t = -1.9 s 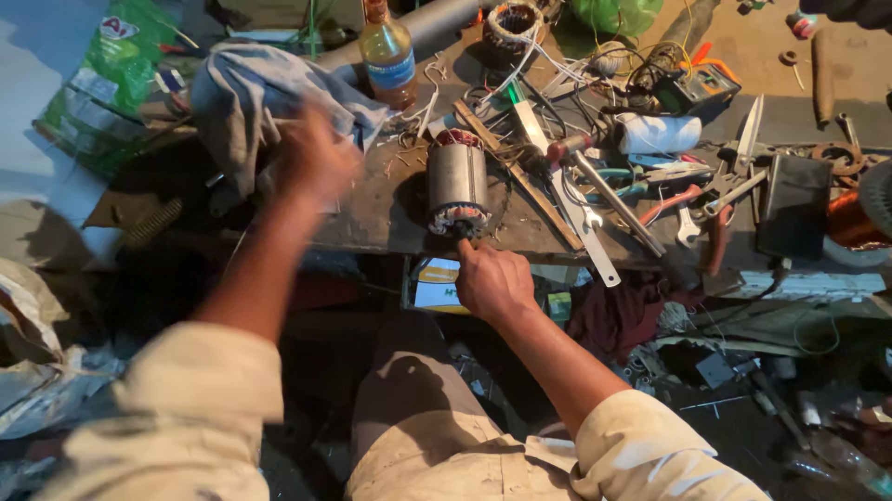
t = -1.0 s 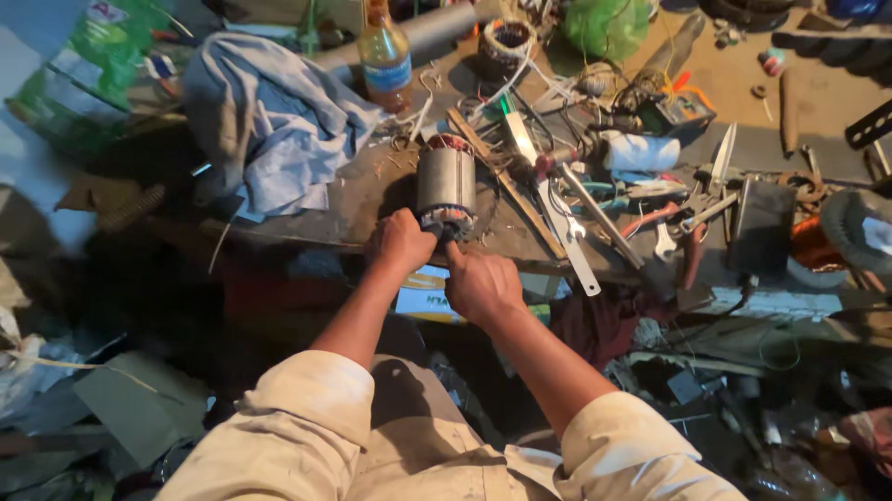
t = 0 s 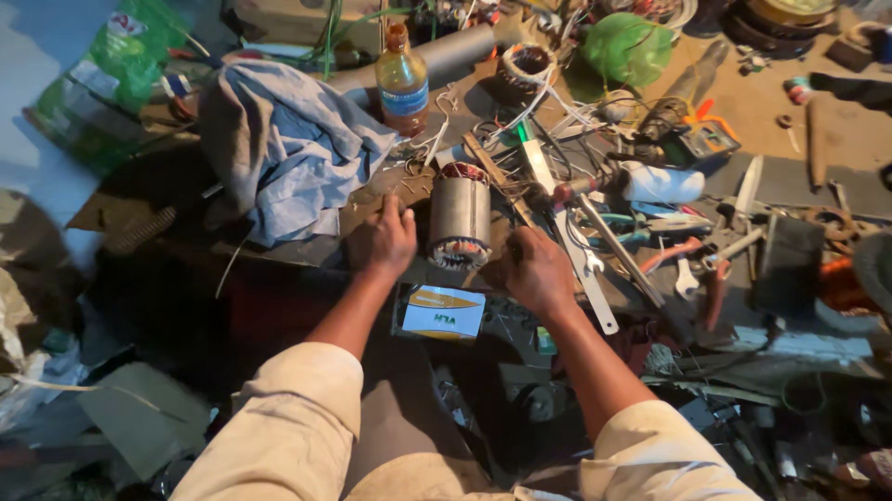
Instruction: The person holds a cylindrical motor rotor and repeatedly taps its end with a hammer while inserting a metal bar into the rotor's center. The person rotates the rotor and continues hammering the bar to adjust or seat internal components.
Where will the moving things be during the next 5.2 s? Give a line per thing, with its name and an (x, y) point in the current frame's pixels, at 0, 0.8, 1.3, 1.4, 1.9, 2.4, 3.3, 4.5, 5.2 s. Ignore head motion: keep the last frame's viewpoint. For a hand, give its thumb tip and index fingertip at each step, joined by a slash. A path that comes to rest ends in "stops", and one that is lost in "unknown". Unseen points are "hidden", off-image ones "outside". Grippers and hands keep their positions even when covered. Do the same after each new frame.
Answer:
left hand: (411, 210)/(402, 207) (390, 286)/(395, 275) (388, 235)/(379, 228) (390, 216)/(386, 214) (464, 205)/(457, 204) (466, 182)/(465, 182) (403, 233)/(394, 222) (401, 231)/(392, 216) (400, 204)/(394, 202)
right hand: (505, 248)/(513, 247) (483, 359)/(489, 360) (484, 268)/(495, 264) (482, 244)/(493, 244) (445, 216)/(469, 192) (450, 193)/(469, 180) (486, 260)/(502, 265) (484, 254)/(496, 253) (509, 231)/(502, 243)

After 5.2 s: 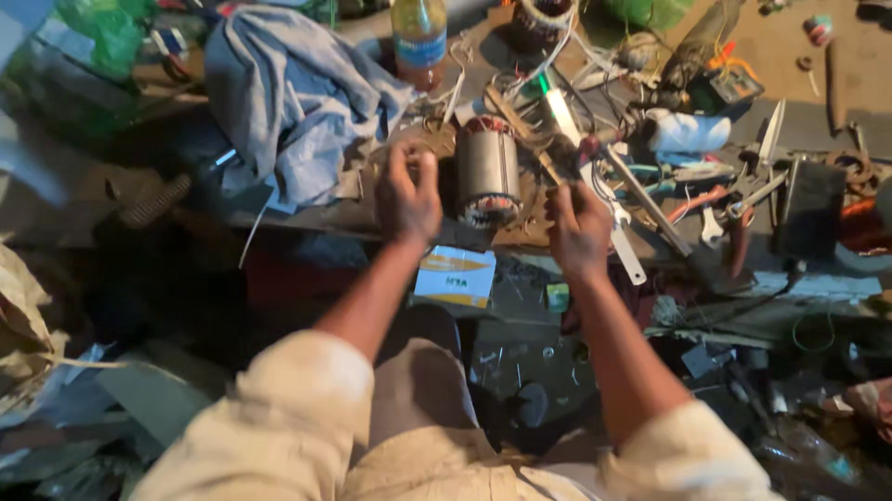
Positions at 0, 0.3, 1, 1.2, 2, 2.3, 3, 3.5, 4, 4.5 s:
flat metal bar: (596, 188) (596, 188) (596, 188) (611, 187) (646, 213) (537, 298) (482, 319) (483, 314) (486, 303) (492, 363)
red-headed hammer: (638, 195) (638, 195) (638, 195) (638, 195) (638, 195) (625, 225) (688, 203) (585, 298) (556, 320) (581, 362)
left hand: (431, 145)/(421, 141) (547, 245)/(541, 197) (537, 322)/(569, 282) (461, 314)/(472, 280) (604, 263)/(610, 270) (532, 322)/(541, 335) (480, 307)/(491, 327) (489, 301)/(497, 321) (483, 304)/(493, 324) (489, 349)/(497, 370)
right hand: (561, 178)/(549, 192) (588, 254)/(533, 202) (611, 229)/(606, 204) (609, 272)/(646, 245) (601, 342)/(594, 332) (616, 278)/(639, 278) (663, 261)/(673, 244) (597, 352)/(611, 297) (563, 365)/(574, 320) (588, 402)/(597, 349)

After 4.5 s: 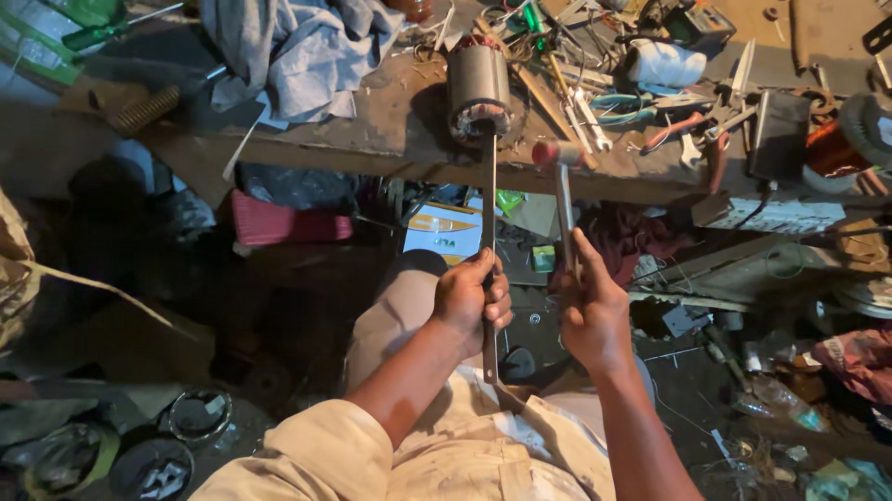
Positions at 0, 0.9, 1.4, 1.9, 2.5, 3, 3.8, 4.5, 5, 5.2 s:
flat metal bar: (489, 244) (482, 229) (483, 213) (481, 202) (471, 214) (471, 214) (461, 253) (496, 226) (503, 214) (492, 215)
red-headed hammer: (564, 202) (549, 165) (543, 170) (488, 179) (512, 197) (484, 184) (539, 183) (620, 207) (580, 193) (594, 178)
left hand: (484, 251)/(493, 268) (480, 238)/(487, 256) (481, 218)/(486, 236) (476, 190)/(484, 204) (465, 218)/(473, 233) (462, 215)/(472, 232) (452, 263)/(462, 288) (495, 231)/(507, 251) (504, 224)/(517, 243) (490, 223)/(503, 240)
right hand: (573, 287)/(578, 235) (558, 249)/(570, 203) (557, 251)/(567, 207) (528, 243)/(525, 193) (534, 272)/(534, 226) (516, 258)/(499, 207) (536, 246)/(542, 198) (584, 274)/(599, 227) (570, 269)/(570, 216) (569, 252)/(575, 207)

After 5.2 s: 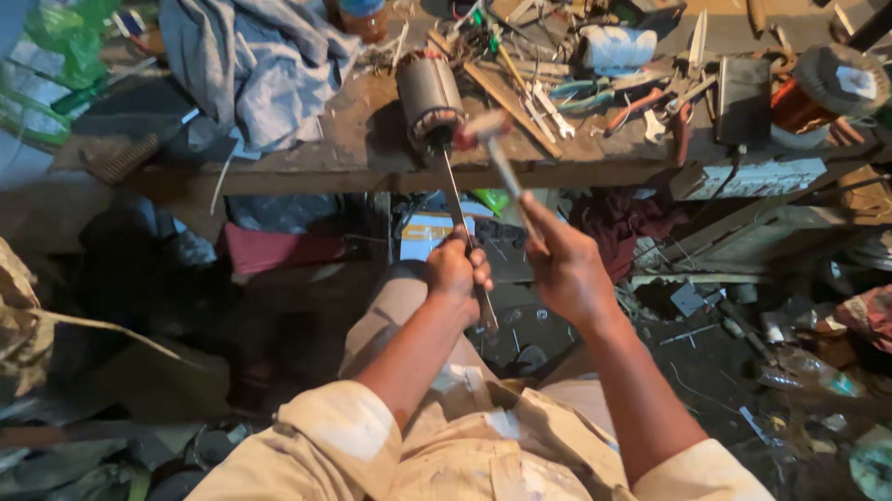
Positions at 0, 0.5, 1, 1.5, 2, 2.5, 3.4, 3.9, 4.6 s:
flat metal bar: (459, 218) (460, 225) (466, 250) (459, 223) (461, 219) (464, 214) (473, 260) (461, 239) (464, 214)
red-headed hammer: (505, 170) (482, 204) (532, 224) (523, 219) (521, 209) (507, 158) (495, 172) (513, 178) (518, 182)
left hand: (458, 227)/(471, 242) (455, 215)/(464, 227) (465, 260)/(478, 276) (458, 229)/(471, 243) (460, 222)/(472, 238) (460, 216)/(470, 232) (466, 262)/(475, 281) (453, 232)/(463, 249) (462, 221)/(473, 237)
right hand: (528, 245)/(525, 200) (515, 255)/(506, 209) (549, 291)/(548, 246) (540, 285)/(540, 242) (549, 290)/(534, 234) (525, 235)/(518, 186) (520, 227)/(512, 184) (533, 234)/(528, 192) (537, 243)/(534, 204)

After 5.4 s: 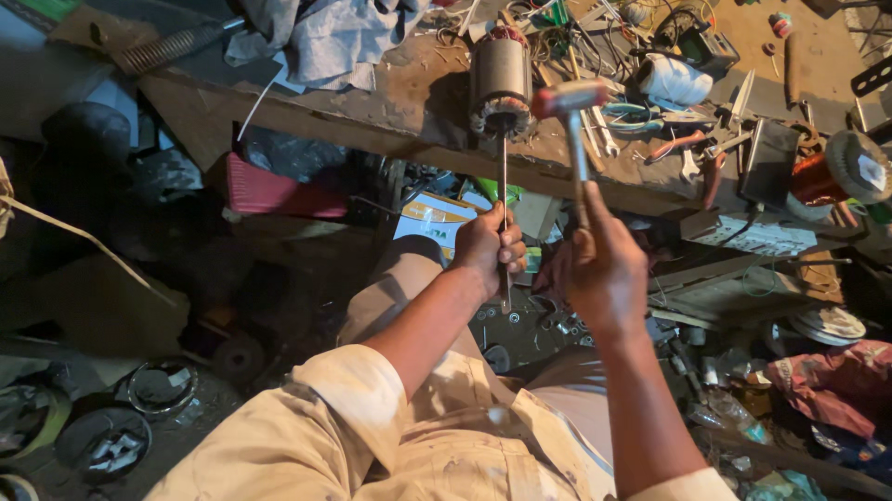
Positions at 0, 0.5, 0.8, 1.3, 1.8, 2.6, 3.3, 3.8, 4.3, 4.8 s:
flat metal bar: (503, 202) (496, 205) (499, 239) (487, 219) (479, 212) (474, 212) (472, 212) (494, 242) (485, 244) (485, 229)
red-headed hammer: (577, 150) (517, 181) (552, 180) (568, 194) (565, 199) (501, 182) (511, 197) (553, 216) (553, 219) (547, 222)
left hand: (496, 202)/(504, 220) (497, 209)/(505, 226) (494, 240)/(501, 261) (482, 223)/(490, 242) (476, 221)/(485, 238) (466, 210)/(474, 227) (466, 218)/(474, 236) (490, 248)/(498, 268) (486, 255)/(494, 274) (482, 239)/(490, 259)
right hand: (578, 234)/(582, 181) (547, 250)/(535, 200) (564, 241)/(567, 196) (573, 257)/(577, 218) (569, 263)/(575, 221) (525, 254)/(528, 203) (522, 263)/(527, 219) (553, 283)/(562, 242) (551, 285)/(561, 245) (548, 288)/(555, 249)

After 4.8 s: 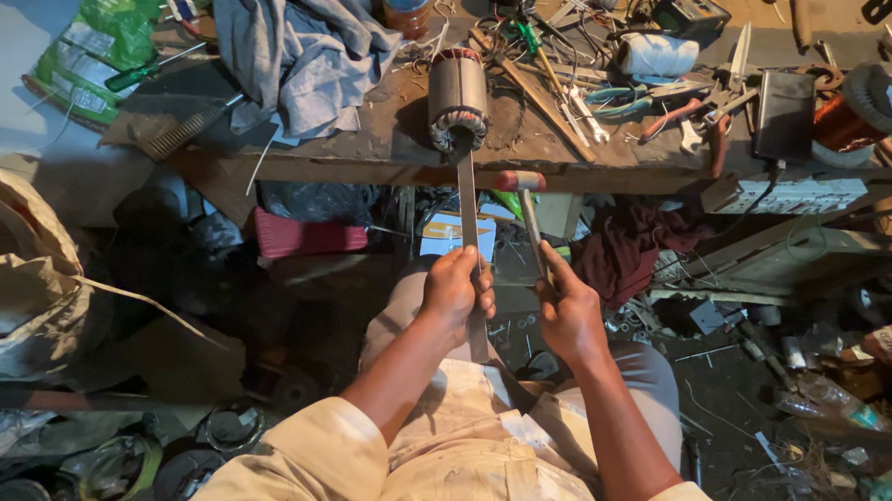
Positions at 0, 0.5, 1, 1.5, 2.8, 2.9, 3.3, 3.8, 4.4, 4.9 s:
flat metal bar: (470, 237) (464, 225) (462, 220) (461, 213) (468, 223) (467, 218) (463, 212) (463, 211) (454, 212) (455, 225)
red-headed hammer: (531, 220) (529, 221) (525, 221) (511, 179) (539, 210) (541, 210) (536, 210) (532, 209) (490, 204) (480, 189)
left hand: (469, 247)/(480, 265) (466, 234)/(477, 252) (464, 227)/(474, 246) (461, 221)/(471, 239) (470, 232)/(481, 248) (468, 230)/(479, 245) (464, 222)/(474, 238) (463, 220)/(474, 237) (455, 216)/(464, 231) (448, 233)/(456, 247)
right hand: (544, 285)/(545, 245) (542, 285)/(543, 244) (537, 282)/(538, 244) (523, 277)/(514, 217) (554, 288)/(554, 235) (553, 288)/(553, 237) (548, 285)/(549, 236) (543, 285)/(545, 237) (513, 266)/(506, 218) (508, 259)/(505, 212)

